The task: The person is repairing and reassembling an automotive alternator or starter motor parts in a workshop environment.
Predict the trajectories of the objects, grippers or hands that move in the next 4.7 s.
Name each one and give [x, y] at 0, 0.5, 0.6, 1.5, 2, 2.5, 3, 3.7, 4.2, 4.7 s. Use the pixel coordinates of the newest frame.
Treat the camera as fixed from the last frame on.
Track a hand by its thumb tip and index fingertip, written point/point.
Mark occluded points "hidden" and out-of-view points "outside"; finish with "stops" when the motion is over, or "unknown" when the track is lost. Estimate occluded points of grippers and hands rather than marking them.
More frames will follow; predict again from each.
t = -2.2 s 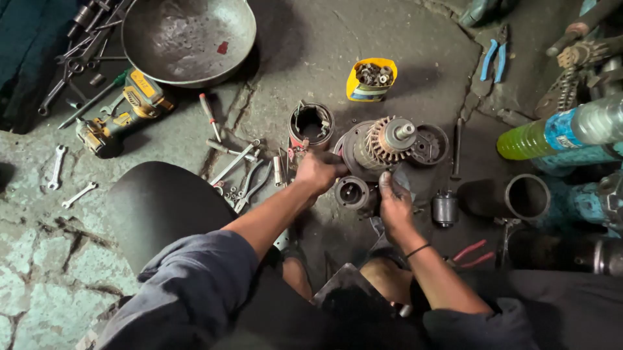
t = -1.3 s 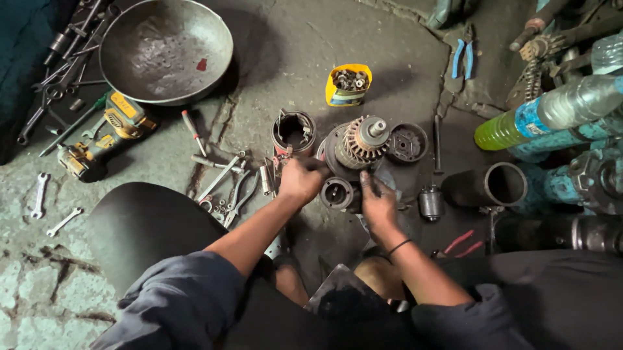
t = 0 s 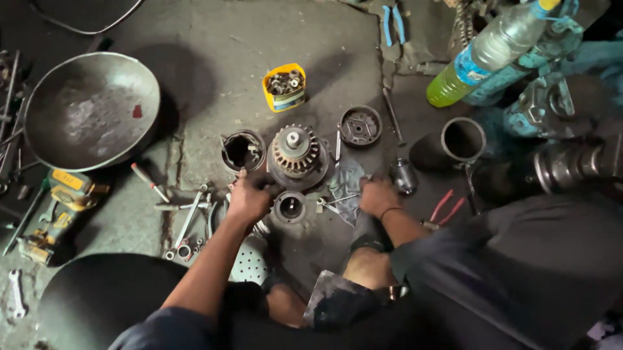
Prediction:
starter motor housing with armature: [295, 162] [293, 161] [292, 158] [292, 152] [286, 150] [288, 149] [290, 150] [294, 152] stops
dark-handled screwdriver: [358, 195] [353, 202] [352, 200] [362, 175] [356, 177] [355, 179] [349, 180] [349, 181] [351, 184] [358, 191]
left hand: [281, 188]/[279, 181] [282, 183]/[278, 168] [280, 181]/[276, 165] [281, 177]/[278, 170] [269, 178]/[272, 167] [275, 177]/[273, 167] [278, 176]/[276, 168] [280, 179]/[280, 169] [275, 183]/[272, 177] [282, 185]/[283, 178]
right hand: [367, 195]/[365, 185] [361, 196]/[355, 187] [360, 194]/[355, 186] [363, 185]/[365, 174] [371, 189]/[356, 169] [354, 188]/[352, 175] [348, 184]/[346, 178] [348, 184]/[350, 178] [352, 192]/[352, 177] [347, 181]/[354, 199]

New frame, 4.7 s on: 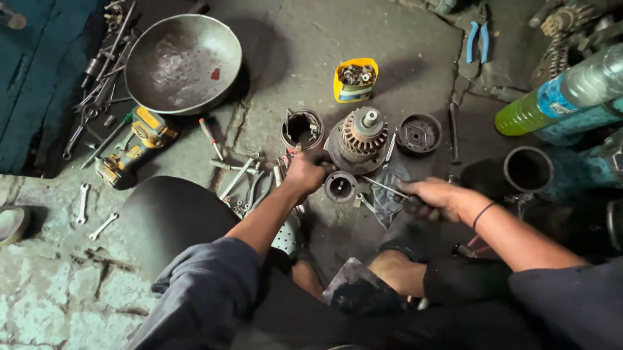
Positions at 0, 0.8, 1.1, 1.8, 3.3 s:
dark-handled screwdriver: [404, 195] [398, 191] [400, 181] [414, 176] [383, 181]
right hand: [396, 183]/[398, 203] [400, 188]/[399, 200] [402, 192]/[404, 179] [403, 184]/[410, 174] [382, 188]/[384, 177]

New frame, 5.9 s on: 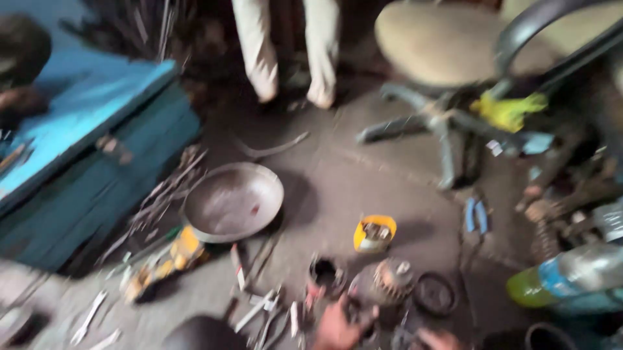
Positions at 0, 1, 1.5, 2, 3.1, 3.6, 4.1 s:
starter motor housing with armature: [384, 289] [382, 291] [387, 279] [384, 276] [383, 281] stops
dark-handled screwdriver: hidden [405, 333] [402, 330] [404, 320] [409, 320] hidden hidden
long silver wrench: [253, 311] [253, 311] [253, 311] [253, 311] [237, 315] [244, 314] hidden
left hand: [375, 314]/[360, 298] [382, 327]/[344, 301] [381, 310]/[354, 277] [352, 285]/[359, 282] [271, 307]/[256, 305] [259, 302]/[254, 306] [253, 269]/[255, 271]
right hand: [423, 349]/[427, 334] [405, 342]/[404, 329] [399, 337]/[403, 328] [398, 320]/[402, 316] [403, 324]/[409, 313] [407, 324]/[406, 312] [405, 317]/[406, 307]

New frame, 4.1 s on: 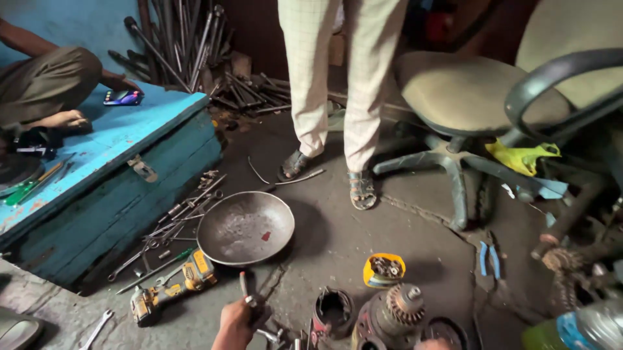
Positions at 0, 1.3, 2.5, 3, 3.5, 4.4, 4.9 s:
starter motor housing with armature: [392, 319] [390, 305] [392, 306] [393, 302] stops
left hand: [258, 299]/[260, 301] [359, 327]/[365, 315] outside/[364, 314] stops

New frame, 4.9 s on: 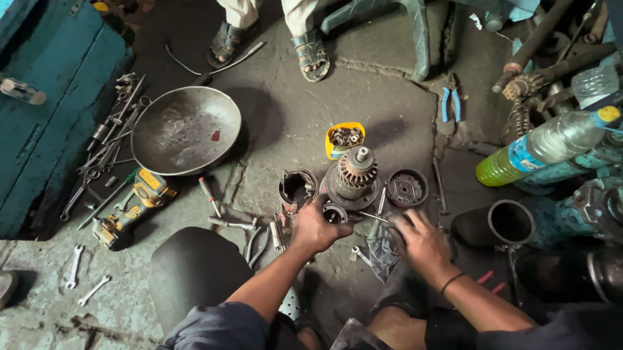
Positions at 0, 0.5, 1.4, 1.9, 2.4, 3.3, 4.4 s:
right hand: [392, 233]/[392, 218] [386, 225]/[389, 237] [388, 238]/[389, 224] [385, 226]/[385, 229] [387, 228]/[387, 218] [382, 227]/[381, 230] [383, 223]/[386, 214]

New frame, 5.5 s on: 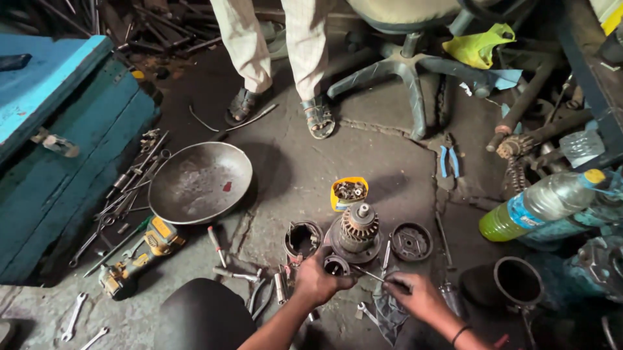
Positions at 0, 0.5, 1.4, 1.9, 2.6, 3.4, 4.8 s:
left hand: [354, 283]/[331, 247] [353, 282]/[333, 249] [356, 278]/[340, 250] [359, 277]/[341, 245] [355, 280]/[331, 247] [357, 282]/[330, 250] [339, 264]/[333, 252]
right hand: [386, 287]/[388, 281] [388, 282]/[393, 273] [394, 282]/[395, 266] [389, 280]/[390, 289] [397, 273]/[400, 278] [397, 284]/[401, 278] [384, 290]/[396, 287]

